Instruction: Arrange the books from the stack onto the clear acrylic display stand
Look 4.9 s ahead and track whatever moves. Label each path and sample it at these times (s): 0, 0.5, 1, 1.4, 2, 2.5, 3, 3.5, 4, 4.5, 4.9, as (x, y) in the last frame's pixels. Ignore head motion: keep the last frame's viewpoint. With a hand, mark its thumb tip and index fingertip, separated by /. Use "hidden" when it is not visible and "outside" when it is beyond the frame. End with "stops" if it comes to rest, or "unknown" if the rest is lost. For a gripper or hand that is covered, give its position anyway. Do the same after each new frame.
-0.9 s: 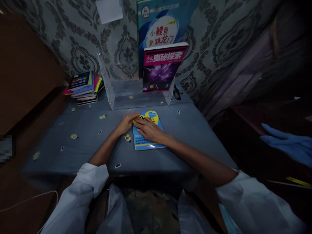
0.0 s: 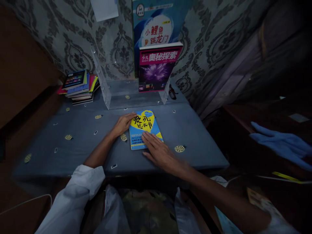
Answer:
left hand: (132, 119)/(138, 116) (142, 125)/(147, 121) (150, 117)/(155, 114) (144, 117)/(148, 113) (130, 116)/(134, 111) (128, 115)/(131, 113) (129, 116)/(132, 114) stops
right hand: (144, 152)/(139, 136) (151, 147)/(147, 133) (152, 147)/(148, 133) (152, 147)/(147, 133) (152, 146)/(147, 133) (141, 120)/(137, 115) (147, 116)/(144, 111) stops

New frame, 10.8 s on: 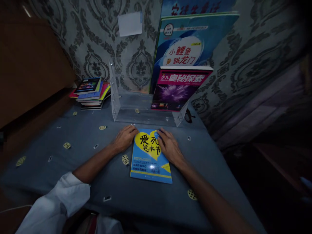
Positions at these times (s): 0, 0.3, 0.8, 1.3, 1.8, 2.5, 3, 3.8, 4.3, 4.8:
left hand: (134, 133)/(140, 134) (134, 135)/(141, 134) (134, 134)/(141, 133) (133, 134)/(141, 133) (133, 134)/(141, 133) (143, 134)/(152, 134) (154, 134)/(163, 134) (158, 154)/(169, 154) (161, 183)/(173, 183) (161, 181)/(173, 182)
right hand: (158, 137)/(154, 131) (158, 138)/(155, 131) (160, 138)/(156, 132) (161, 137)/(156, 132) (161, 138)/(156, 132) (166, 136)/(160, 127) (167, 135)/(162, 125) (166, 135)/(161, 128) stops

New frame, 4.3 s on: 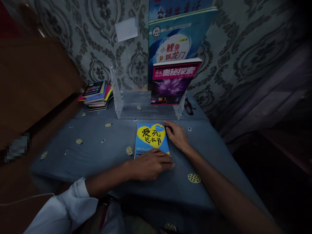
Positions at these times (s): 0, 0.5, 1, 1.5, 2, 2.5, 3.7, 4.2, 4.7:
left hand: (162, 169)/(174, 169) (163, 167)/(174, 168) (161, 163)/(173, 163) (142, 134)/(148, 130) (137, 129)/(143, 126) (137, 130)/(142, 125) (140, 132)/(145, 126) (159, 131)/(164, 126) (167, 155)/(173, 146)
right hand: (166, 128)/(161, 122) (166, 128)/(161, 122) (166, 128)/(161, 123) (165, 129)/(159, 125) (155, 131)/(152, 127) (132, 156)/(128, 148) (161, 130)/(157, 123) (166, 124)/(163, 117) (164, 126)/(159, 121)

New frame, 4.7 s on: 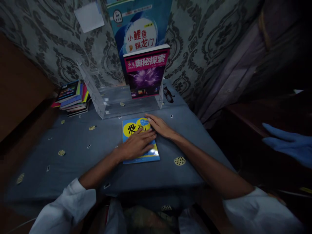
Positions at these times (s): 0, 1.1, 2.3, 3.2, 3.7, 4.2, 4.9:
blue book with yellow heart: (139, 139) (139, 139) (139, 139) (137, 133) (139, 133) (139, 122) (137, 118)
left hand: (153, 146)/(158, 136) (150, 150)/(163, 145) (133, 136)/(128, 125) (127, 128)/(126, 125) (126, 129)/(126, 124) (125, 119)/(124, 112) (123, 120)/(124, 110)
right hand: (148, 119)/(143, 115) (147, 125)/(142, 119) (141, 145)/(142, 128) (145, 140)/(144, 124) (149, 131)/(151, 118) (150, 118)/(149, 113) (152, 119)/(148, 113)

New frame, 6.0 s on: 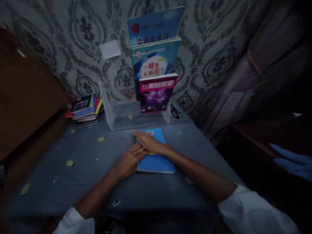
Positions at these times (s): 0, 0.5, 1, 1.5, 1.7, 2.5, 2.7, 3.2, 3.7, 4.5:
blue book with yellow heart: (154, 149) (154, 149) (154, 149) (154, 149) (154, 146) (157, 136) (161, 117) (163, 83) (159, 91) (155, 97)
left hand: (142, 160)/(151, 151) (143, 162)/(151, 150) (142, 162)/(151, 151) (139, 160)/(151, 150) (143, 156)/(151, 146) (145, 142)/(144, 126) (147, 124)/(146, 106) (147, 84)/(148, 67) (147, 88)/(147, 76) (144, 97)/(141, 88)
right hand: (137, 139)/(131, 134) (150, 137)/(146, 130) (144, 164)/(141, 143) (161, 172)/(155, 154) (173, 160)/(164, 149) (172, 138)/(166, 132) (175, 121)/(169, 119) (178, 80)/(173, 76) (173, 85)/(170, 85) (171, 96)/(168, 89)

